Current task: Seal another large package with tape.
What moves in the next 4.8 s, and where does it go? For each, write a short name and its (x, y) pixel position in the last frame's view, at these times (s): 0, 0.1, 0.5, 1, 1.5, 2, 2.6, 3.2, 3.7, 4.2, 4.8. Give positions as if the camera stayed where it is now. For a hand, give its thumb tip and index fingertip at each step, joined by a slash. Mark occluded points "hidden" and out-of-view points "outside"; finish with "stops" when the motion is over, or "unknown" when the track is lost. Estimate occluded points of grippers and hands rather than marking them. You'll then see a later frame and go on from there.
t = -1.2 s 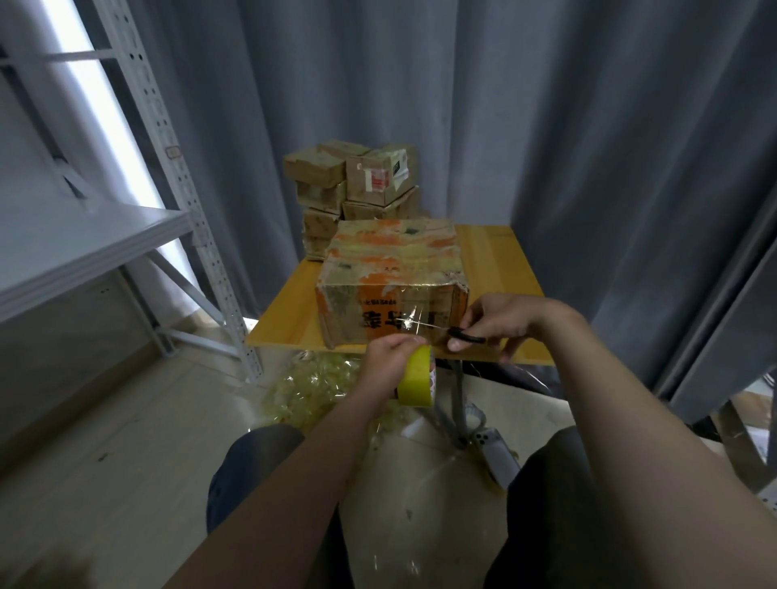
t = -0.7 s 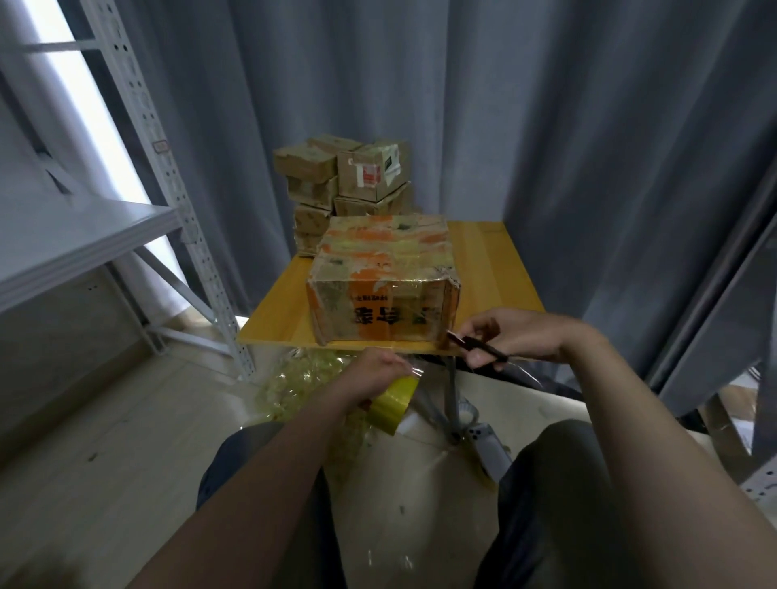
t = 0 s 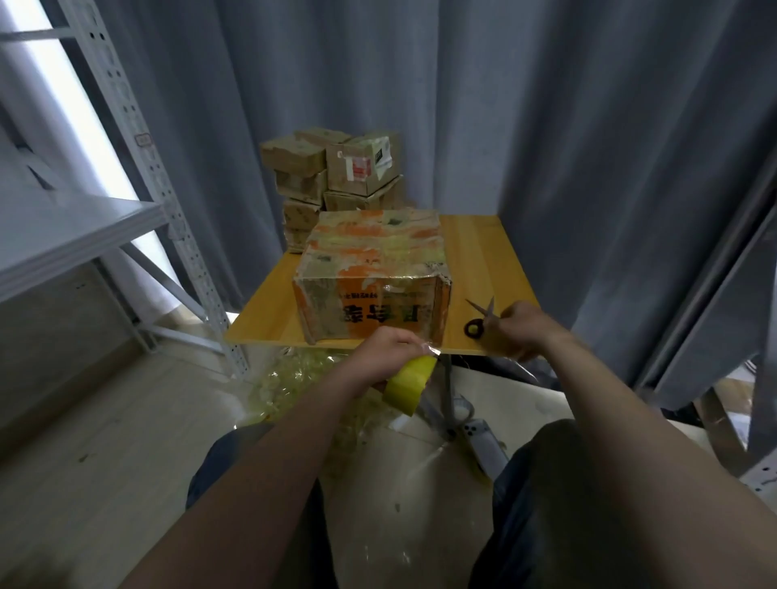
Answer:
large cardboard box with orange print: (375, 276) (375, 276) (375, 276) (375, 276) (375, 276) (375, 276) (375, 276) (375, 276) (375, 266) (474, 152) (474, 212)
yellow tape roll: (409, 383) (406, 380) (396, 382) (396, 366) (400, 315) (443, 300) (524, 238) (514, 262) (506, 280) stops
left hand: (428, 343)/(432, 348) (423, 341)/(428, 347) (409, 340)/(416, 347) (409, 324)/(417, 331) (402, 274)/(413, 273) (438, 253)/(455, 248) (523, 200)/(530, 203) (401, 203)/(410, 185) (314, 256)/(318, 249) (401, 164)/(393, 152) (438, 204)/(435, 200)
right hand: (484, 315)/(497, 329) (481, 262)/(480, 279) (393, 297)/(396, 255) (401, 307)/(394, 251) (413, 275)/(415, 276) (457, 268)/(460, 271) (525, 243)/(528, 241) (476, 255)/(483, 251) (423, 254)/(431, 264) (530, 160)/(528, 166) (518, 205)/(513, 207)

